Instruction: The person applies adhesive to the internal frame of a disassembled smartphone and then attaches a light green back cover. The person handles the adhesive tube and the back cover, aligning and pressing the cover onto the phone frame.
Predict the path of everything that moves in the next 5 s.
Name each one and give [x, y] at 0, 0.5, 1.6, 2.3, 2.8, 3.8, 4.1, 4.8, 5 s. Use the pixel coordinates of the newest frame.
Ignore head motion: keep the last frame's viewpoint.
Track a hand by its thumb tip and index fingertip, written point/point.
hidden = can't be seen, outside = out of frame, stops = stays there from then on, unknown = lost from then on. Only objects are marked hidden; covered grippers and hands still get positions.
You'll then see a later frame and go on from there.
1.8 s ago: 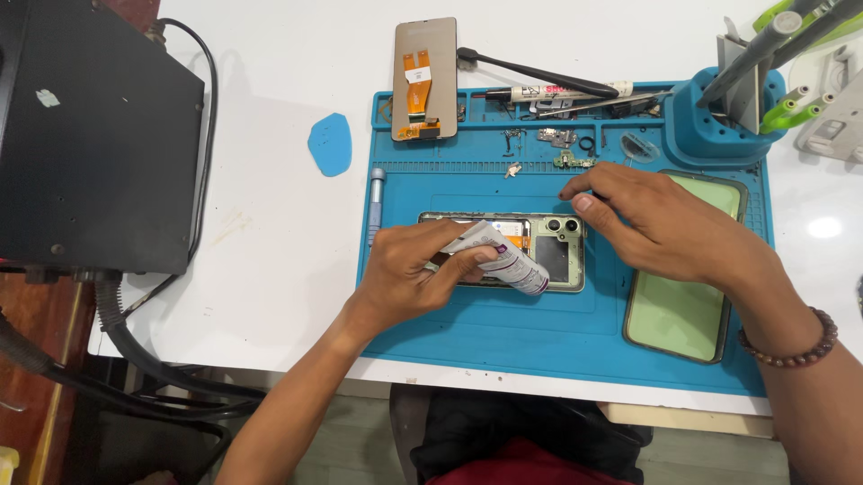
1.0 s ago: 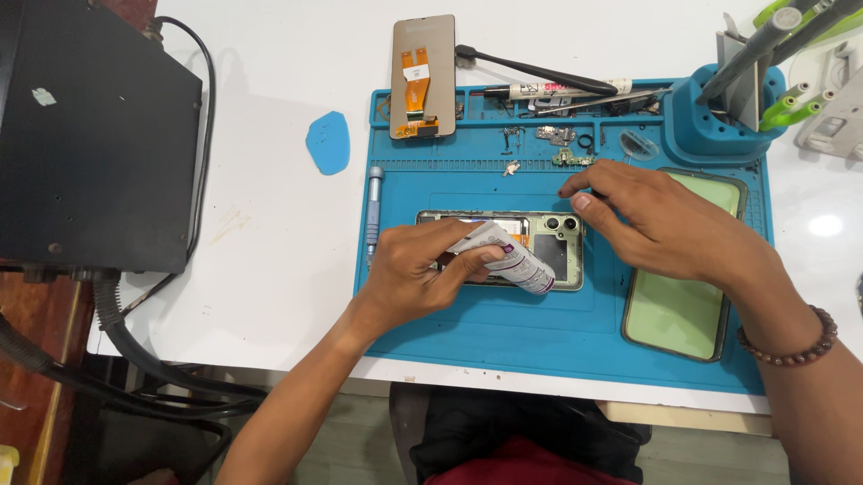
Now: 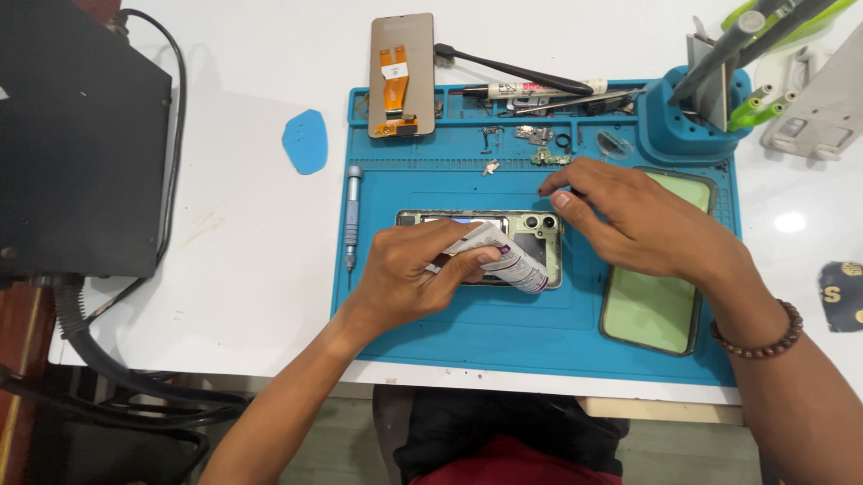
white and purple adhesive tube: [499, 259] [501, 257] [510, 258] [513, 255] [515, 250] [512, 240] [511, 236] [513, 230] [512, 227]
left hand: [491, 259]/[489, 234] [492, 261]/[493, 236] [503, 260]/[504, 235] [504, 260]/[503, 232] [505, 253]/[503, 224] [505, 241]/[501, 218] [503, 237]/[499, 213] [503, 235]/[499, 210] [504, 230]/[502, 205]

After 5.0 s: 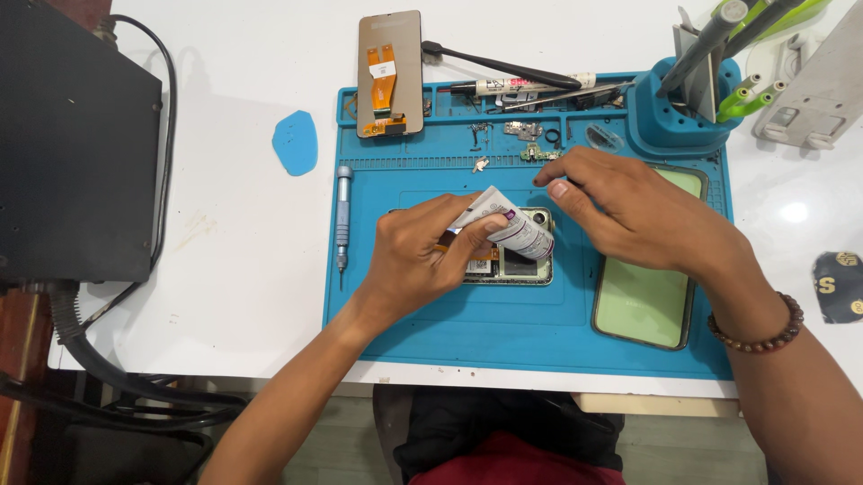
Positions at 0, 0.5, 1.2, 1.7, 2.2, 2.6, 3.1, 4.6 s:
white and purple adhesive tube: [506, 224] [505, 214] [507, 205] [506, 199] [506, 193] stops
left hand: [497, 227]/[495, 201] [496, 214]/[494, 191] [499, 205]/[497, 189] [498, 199]/[496, 182] [500, 192]/[497, 176] [501, 188]/[499, 174] stops
right hand: [556, 189]/[547, 184] [561, 185]/[551, 181] [567, 182]/[554, 178] [583, 161]/[570, 157] stops

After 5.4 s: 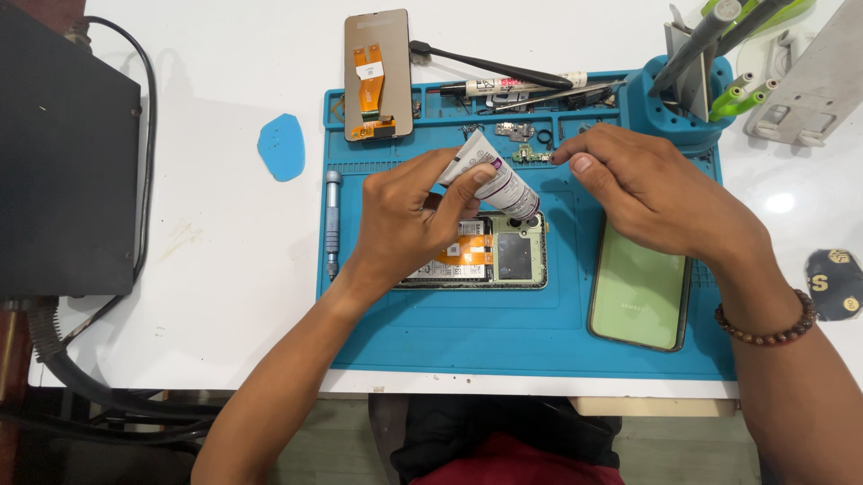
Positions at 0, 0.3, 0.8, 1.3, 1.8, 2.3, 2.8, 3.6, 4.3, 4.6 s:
white and purple adhesive tube: [491, 178] [489, 177] [481, 177] [474, 177] [469, 177] [463, 175] [454, 175] [444, 175] [437, 173] [435, 173]
left hand: [487, 176]/[484, 166] [484, 176]/[482, 162] [477, 178]/[475, 167] [471, 179]/[470, 166] [464, 180]/[460, 167] [457, 178]/[454, 166] [449, 174]/[447, 166] [438, 173]/[436, 167] [433, 169]/[432, 169] [431, 168]/[429, 167]

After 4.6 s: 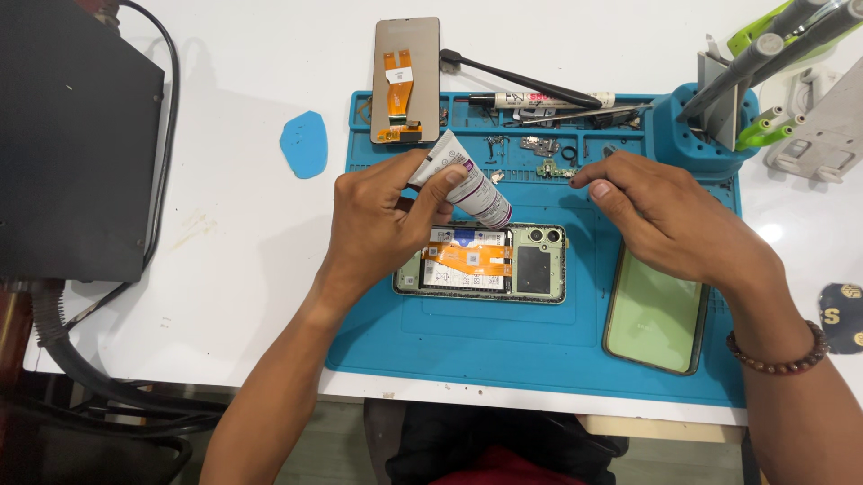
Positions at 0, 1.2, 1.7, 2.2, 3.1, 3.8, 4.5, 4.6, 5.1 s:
white and purple adhesive tube: [461, 181] [452, 178] [450, 176] [451, 178] [439, 174] [434, 174] [427, 175] stops
left hand: [458, 176]/[455, 175] [447, 173]/[442, 179] [442, 170]/[440, 171] [446, 173]/[444, 173] [434, 169]/[433, 167] [428, 167]/[427, 168] [425, 164]/[423, 154] [422, 164]/[420, 162] [417, 163]/[417, 160]
right hand: [596, 187]/[583, 183] [561, 332]/[550, 214] [554, 322]/[551, 223] [560, 319]/[555, 220] [553, 257]/[572, 209] [579, 200]/[588, 206] stops

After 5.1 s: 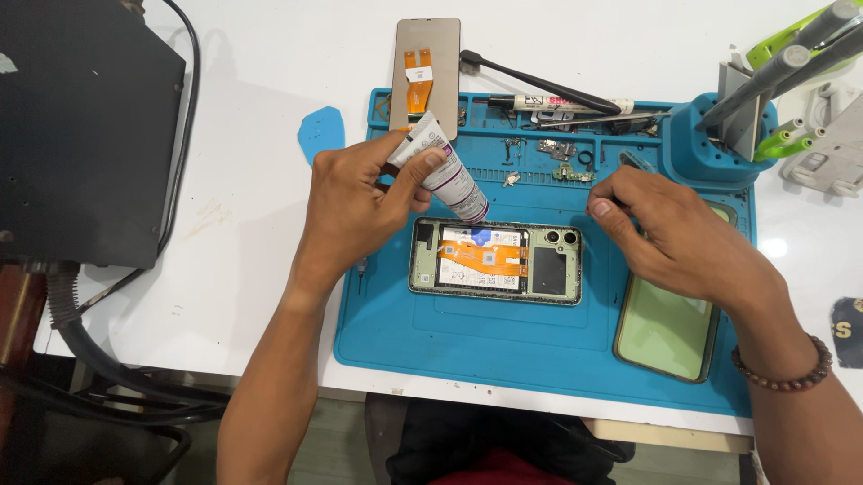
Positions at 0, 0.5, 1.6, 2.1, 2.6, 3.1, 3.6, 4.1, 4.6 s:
white and purple adhesive tube: [440, 168] [437, 168] [433, 165] [430, 165] [427, 165] [425, 165] [422, 162] stops
left hand: [438, 158]/[437, 156] [434, 156]/[434, 147] [432, 151]/[431, 150] [427, 154]/[426, 155] [426, 153]/[422, 160] [426, 151]/[423, 159] [423, 149]/[420, 152] [419, 149]/[414, 159] [417, 148]/[411, 157]

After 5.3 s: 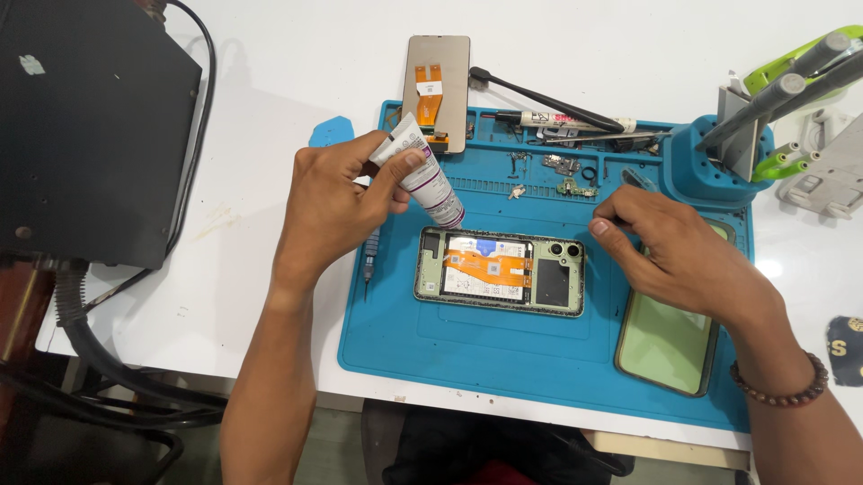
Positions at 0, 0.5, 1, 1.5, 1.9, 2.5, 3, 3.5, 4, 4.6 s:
white and purple adhesive tube: [419, 172] [416, 170] [414, 171] [410, 171] [409, 170] [408, 171] [360, 184] [378, 180] [387, 184] [385, 184]
left hand: [418, 156]/[415, 159] [415, 156]/[410, 160] [414, 157]/[408, 163] [409, 156]/[403, 163] [406, 155]/[401, 161] [406, 156]/[401, 163] [341, 169]/[350, 150] [366, 164]/[374, 170] [375, 170]/[382, 172] [375, 171]/[379, 175]

